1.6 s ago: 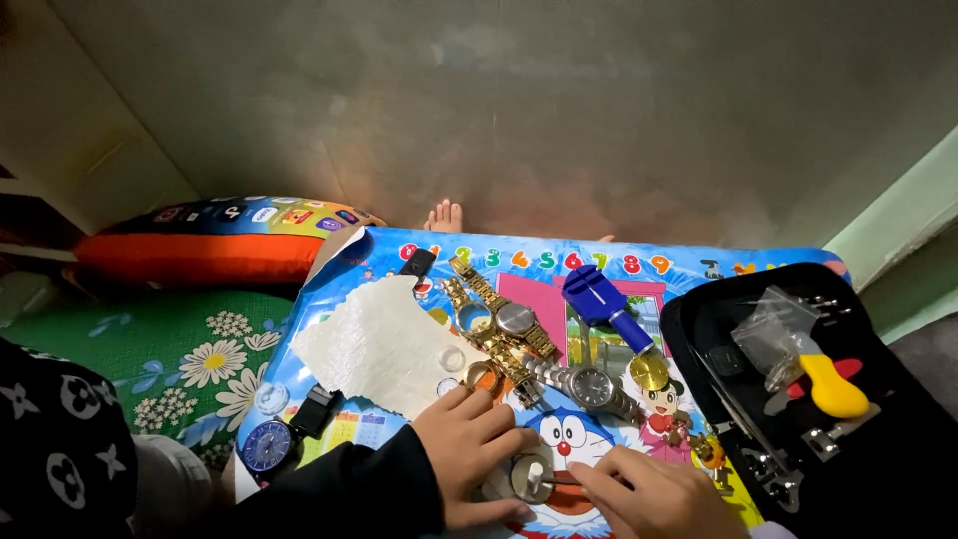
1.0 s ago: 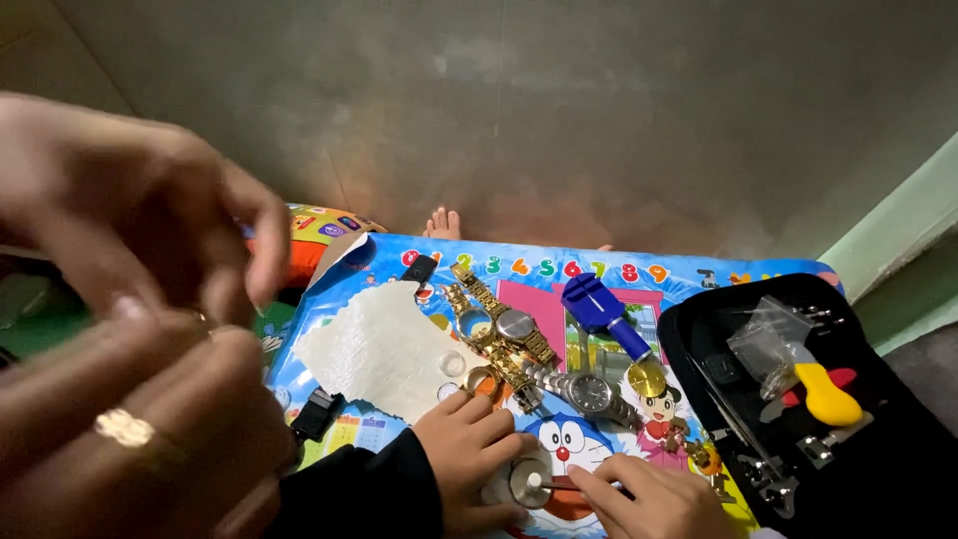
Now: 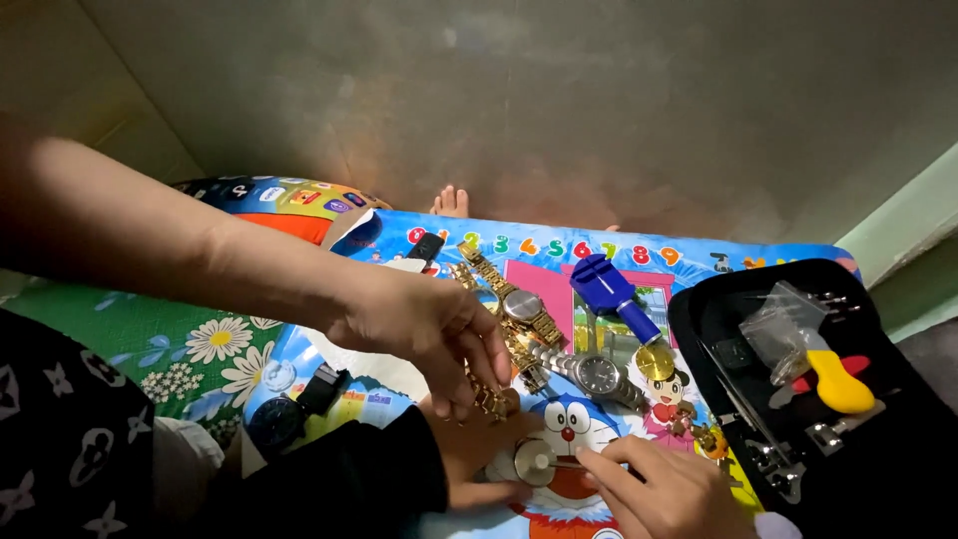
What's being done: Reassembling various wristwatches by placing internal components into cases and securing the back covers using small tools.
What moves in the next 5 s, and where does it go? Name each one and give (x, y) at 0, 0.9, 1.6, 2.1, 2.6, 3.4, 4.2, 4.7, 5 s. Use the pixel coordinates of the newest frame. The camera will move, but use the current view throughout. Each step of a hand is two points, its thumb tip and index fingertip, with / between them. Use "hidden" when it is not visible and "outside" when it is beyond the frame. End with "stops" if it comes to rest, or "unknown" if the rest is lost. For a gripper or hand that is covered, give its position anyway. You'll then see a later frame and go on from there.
metal tweezers with white cotton tip: (575, 467) (635, 487) (686, 448) (771, 449) (719, 517) outside outside (701, 393) (750, 440)
left hand: (528, 496)/(539, 421) (524, 487)/(538, 429) (541, 480)/(553, 429) (537, 470)/(546, 419) (537, 468)/(548, 419) (539, 472)/(547, 420) (540, 480)/(546, 424) (540, 476)/(550, 423) (538, 484)/(552, 436)
right hand: (601, 475)/(590, 457) (633, 475)/(624, 460) (706, 457)/(703, 456) (785, 467)/(783, 452) (738, 527)/(730, 516) outside outside/(652, 522) (726, 405)/(712, 380) (737, 410)/(746, 404)

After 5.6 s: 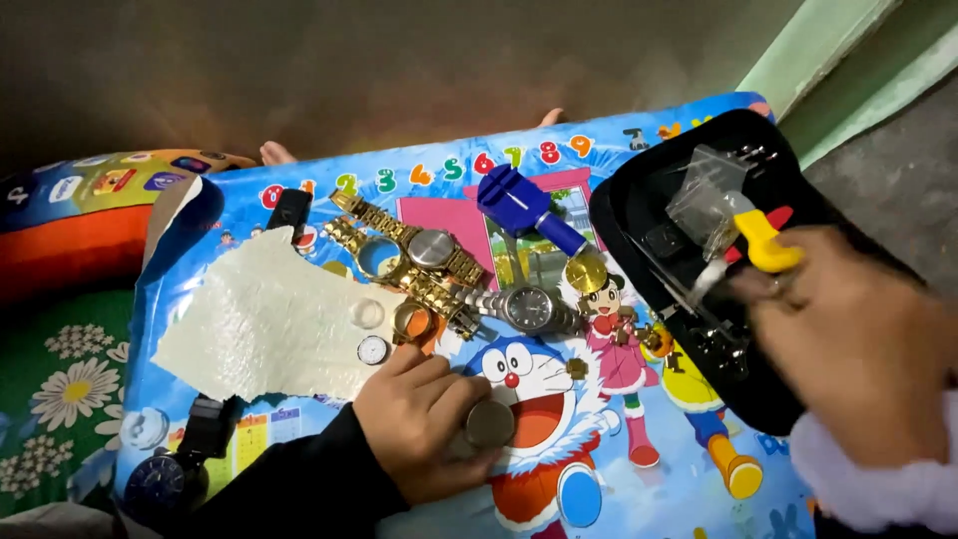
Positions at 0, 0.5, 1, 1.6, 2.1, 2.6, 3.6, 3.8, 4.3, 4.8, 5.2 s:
metal tweezers with white cotton tip: (733, 279) (566, 444) (533, 429) (537, 428) (536, 442) (537, 431) (533, 450) (532, 449) (537, 433) stops
left hand: (493, 442)/(487, 389) (483, 440)/(487, 390) (492, 479)/(498, 391) (492, 481)/(501, 398) (495, 482)/(496, 408) (495, 476)/(499, 408) (379, 376)/(384, 358) (358, 318)/(349, 299) (367, 320)/(359, 313) (365, 324)/(359, 316) (359, 312)/(353, 312)
right hand: (758, 290)/(775, 259) (588, 468)/(558, 407) (573, 444)/(538, 418) (569, 446)/(533, 413) (569, 453)/(542, 425) (574, 442)/(542, 419) (566, 453)/(534, 438) (566, 451)/(536, 436) (574, 440)/(541, 421) (573, 444)/(539, 425) (574, 449)/(543, 426)

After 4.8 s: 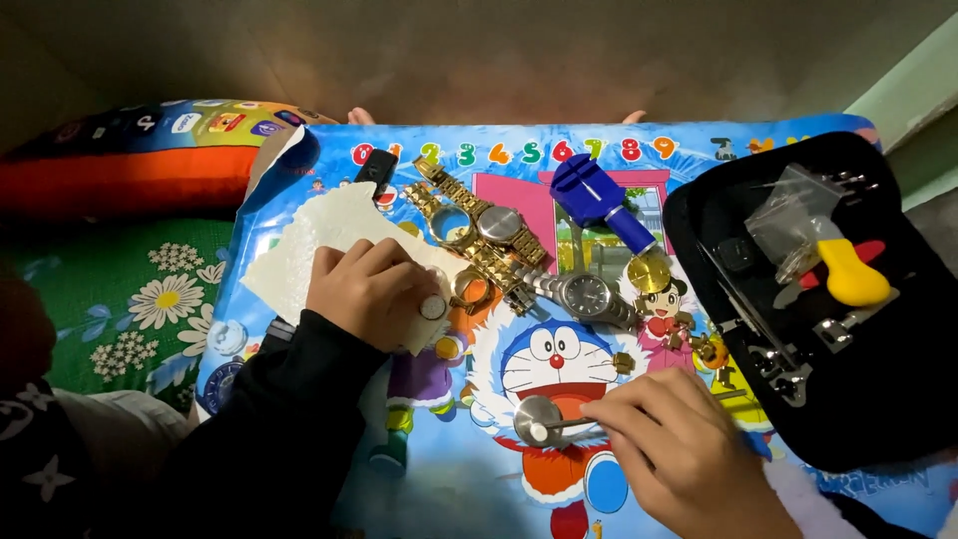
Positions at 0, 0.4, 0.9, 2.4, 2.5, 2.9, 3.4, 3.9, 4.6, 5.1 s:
metal tweezers with white cotton tip: (581, 421) (583, 425) (586, 421) (586, 415) (586, 417) (592, 421) (587, 418) (613, 417) (585, 446) (590, 441)
left hand: (429, 292)/(425, 283) (427, 278)/(422, 277) (440, 351)/(440, 336) (499, 443)/(502, 396) (509, 450)/(512, 402) (517, 445)/(531, 407) (522, 439)/(526, 406) (522, 440)/(512, 415) (527, 452)/(533, 418) (531, 450)/(546, 417)
right hand: (619, 437)/(588, 412) (619, 442)/(591, 414) (624, 437)/(599, 414) (627, 436)/(598, 412) (626, 440)/(595, 412) (629, 442)/(601, 418) (629, 446)/(599, 412) (621, 433)/(613, 414) (603, 453)/(592, 437) (617, 458)/(601, 440)

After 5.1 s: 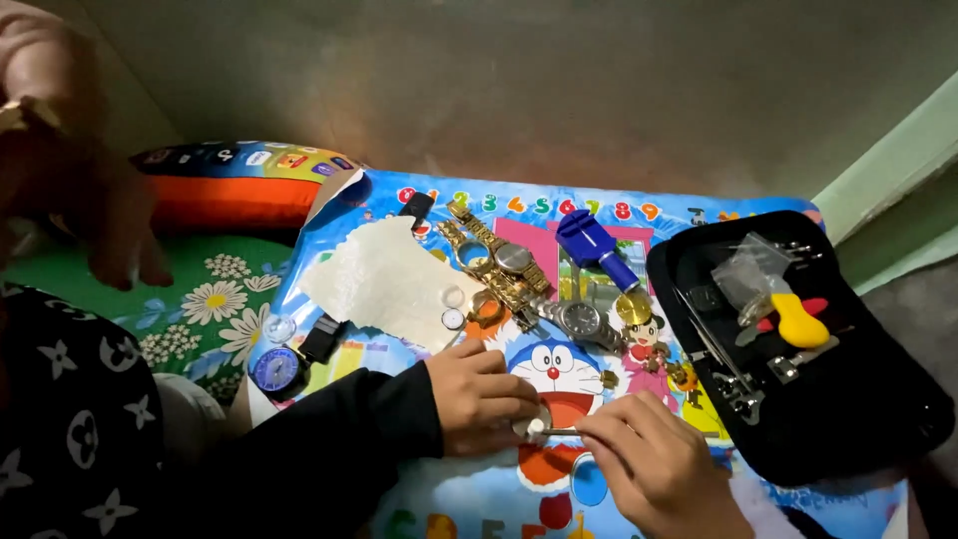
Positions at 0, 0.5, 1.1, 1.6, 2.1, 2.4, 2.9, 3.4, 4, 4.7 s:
metal tweezers with white cotton tip: (572, 431) (571, 425) hidden hidden hidden hidden hidden hidden (543, 422) (552, 426)
left hand: (523, 437)/(537, 410) (519, 433)/(530, 403) (519, 402)/(513, 402) (523, 407)/(548, 389) (526, 410)/(542, 396) (511, 404)/(511, 404) (509, 403)/(506, 404) (510, 404)/(504, 405) (509, 405)/(509, 404) (512, 412)/(520, 404)
right hand: (593, 447)/(580, 429) (592, 443)/(580, 422) (585, 418)/(587, 438) (578, 412)/(579, 430) (570, 410)/(577, 429) (588, 413)/(586, 430) (572, 413)/(577, 432) (561, 420)/(569, 426) (564, 429)/(562, 427) (570, 427)/(560, 427)

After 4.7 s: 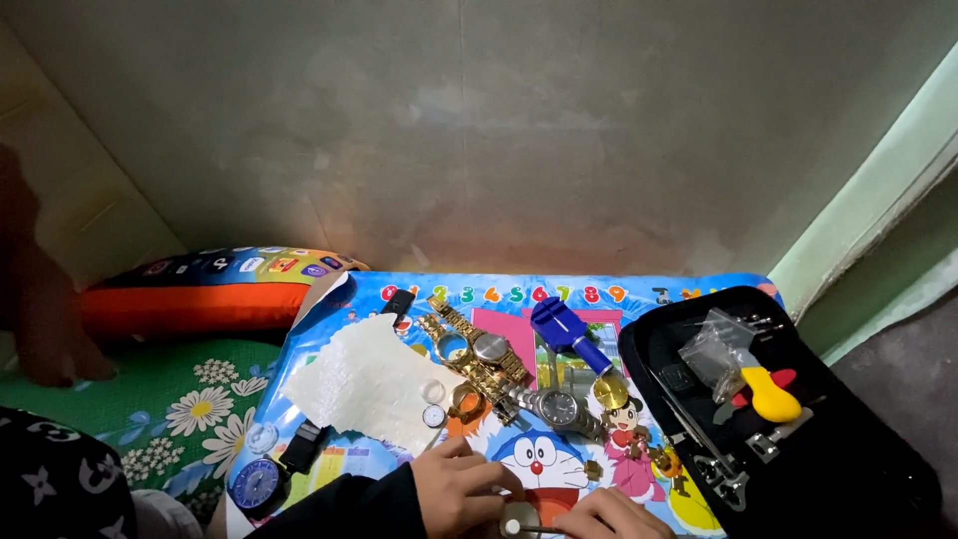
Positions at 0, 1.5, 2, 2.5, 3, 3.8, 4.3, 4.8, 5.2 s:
left hand: (503, 520)/(510, 510) (500, 518)/(507, 513) (503, 526)/(506, 510) (508, 532)/(518, 514) (507, 530)/(514, 500) (505, 525)/(531, 495) outside/(532, 499) stops
right hand: (567, 530)/(556, 531) (569, 529)/(576, 537) (563, 536)/outside (566, 529)/(559, 528) (577, 533)/(570, 531) stops

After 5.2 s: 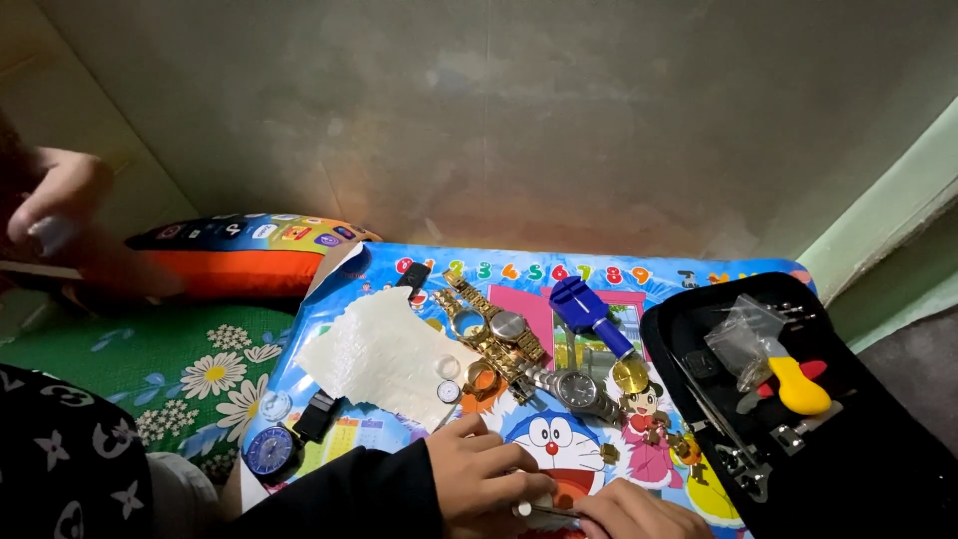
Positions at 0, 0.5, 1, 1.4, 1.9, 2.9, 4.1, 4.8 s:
left hand: (525, 516)/(547, 480) (527, 523)/(544, 481) (525, 520)/(538, 487) (528, 516)/(537, 486) (519, 508)/(520, 483) (516, 500)/(508, 481) (533, 522)/(509, 483) (529, 520)/(502, 487)
right hand: (586, 517)/(579, 514) (592, 521)/(582, 513) (592, 522)/(582, 515) (588, 522)/(580, 519) (593, 525)/(584, 520) (593, 528)/(584, 512) (597, 534)/(592, 518) (600, 529)/(592, 514)

